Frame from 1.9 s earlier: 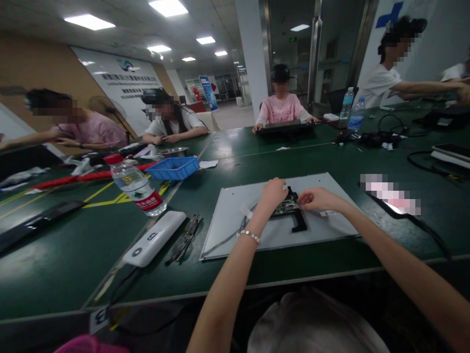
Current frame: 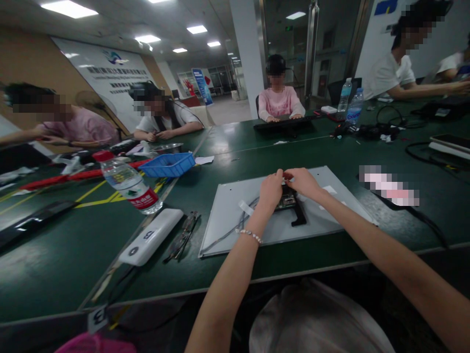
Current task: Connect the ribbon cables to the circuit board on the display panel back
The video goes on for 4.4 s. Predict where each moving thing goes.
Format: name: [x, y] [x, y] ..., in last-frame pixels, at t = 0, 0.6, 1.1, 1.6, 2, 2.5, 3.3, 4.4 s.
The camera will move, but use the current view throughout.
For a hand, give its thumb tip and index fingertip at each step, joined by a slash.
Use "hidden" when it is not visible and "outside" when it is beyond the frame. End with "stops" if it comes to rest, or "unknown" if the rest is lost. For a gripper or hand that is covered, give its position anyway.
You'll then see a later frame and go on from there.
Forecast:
short white tape strip: [329, 190] [329, 190] [329, 190] [329, 190] [329, 190] [302, 198] stops
left hand: [278, 182]/[283, 177] [279, 182]/[283, 176] [277, 182]/[282, 175] [272, 183]/[276, 172] [277, 184]/[281, 172] [281, 186]/[285, 183] [287, 185]/[283, 177] [283, 212]/[293, 196]
right hand: [287, 181]/[283, 178] [286, 181]/[283, 181] [286, 180]/[284, 181] [286, 184]/[283, 184] [286, 184]/[282, 185] [306, 195]/[301, 190] [305, 194]/[301, 194] [301, 197]/[296, 197]

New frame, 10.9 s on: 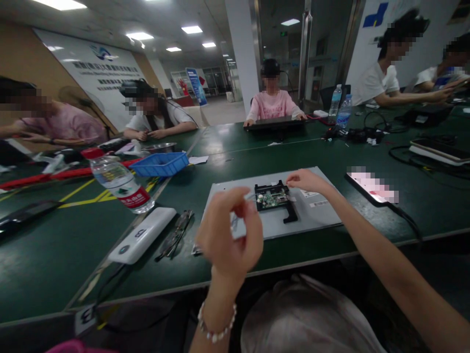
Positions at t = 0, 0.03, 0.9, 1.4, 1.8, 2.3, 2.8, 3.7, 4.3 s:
long white tape strip: [243, 210] [243, 210] [244, 209] [238, 203] [236, 202] [232, 200] stops
short white tape strip: hidden hidden [293, 199] [298, 192] [300, 192] [305, 195] [305, 195] [305, 195] [298, 192]
left hand: [248, 204]/[249, 189] [252, 193]/[252, 181] [234, 202]/[236, 201] [229, 194]/[233, 194] [228, 192]/[232, 192] [227, 191]/[233, 188] [260, 196]/[261, 184] [261, 194]/[260, 180] [283, 208]/[286, 195]
right hand: [290, 184]/[287, 185] [291, 184]/[288, 185] [295, 200]/[292, 199] [304, 191]/[301, 191] [302, 187]/[302, 187] [282, 184]/[278, 180] [276, 184]/[273, 186] [277, 182]/[272, 180] [299, 192]/[298, 190]

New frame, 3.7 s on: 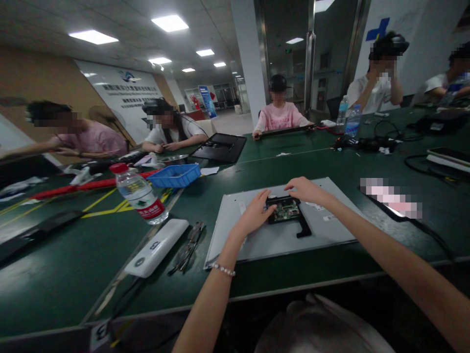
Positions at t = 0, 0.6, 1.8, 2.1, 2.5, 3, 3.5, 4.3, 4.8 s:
long white tape strip: [242, 207] [242, 207] [242, 207] [242, 207] [242, 207] [242, 207] [245, 211] [254, 224] [247, 222]
short white tape strip: [317, 207] [312, 204] [302, 207] [302, 207] [301, 208] [301, 207] [304, 207] hidden hidden
left hand: [274, 206]/[273, 191] [298, 221]/[299, 207] [298, 216]/[302, 204] [299, 217]/[304, 207] [299, 217]/[304, 209] [292, 211]/[296, 199] [244, 208]/[243, 199] [247, 214]/[247, 218] [247, 222]/[251, 217]
right hand: [289, 192]/[284, 190] [312, 203]/[311, 201] [306, 205]/[303, 205] [304, 206]/[300, 206] [304, 210]/[300, 207] [307, 206]/[303, 206] [308, 205]/[303, 206] [285, 221]/[276, 219] [264, 232]/[256, 229]

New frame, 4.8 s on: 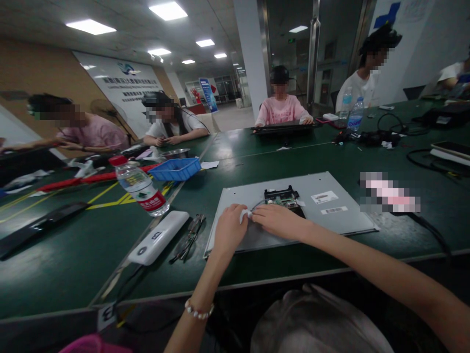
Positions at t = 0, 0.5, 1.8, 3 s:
long white tape strip: [245, 215] [244, 210] [252, 216] [254, 219]
left hand: [245, 214]/[248, 209] [249, 219]/[254, 217] [250, 214]/[252, 204] [269, 186]/[270, 189]
right hand: [260, 224]/[253, 221] [259, 225]/[259, 226] [304, 188]/[298, 190] [302, 203]/[300, 202]

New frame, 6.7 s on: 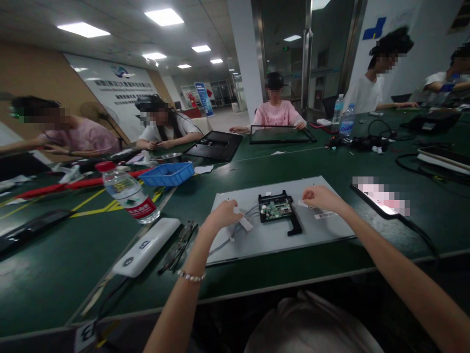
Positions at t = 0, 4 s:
long white tape strip: [245, 224] [234, 233]
short white tape strip: [303, 204] [318, 199]
right hand: [305, 202]/[303, 202] [266, 198]/[263, 194]

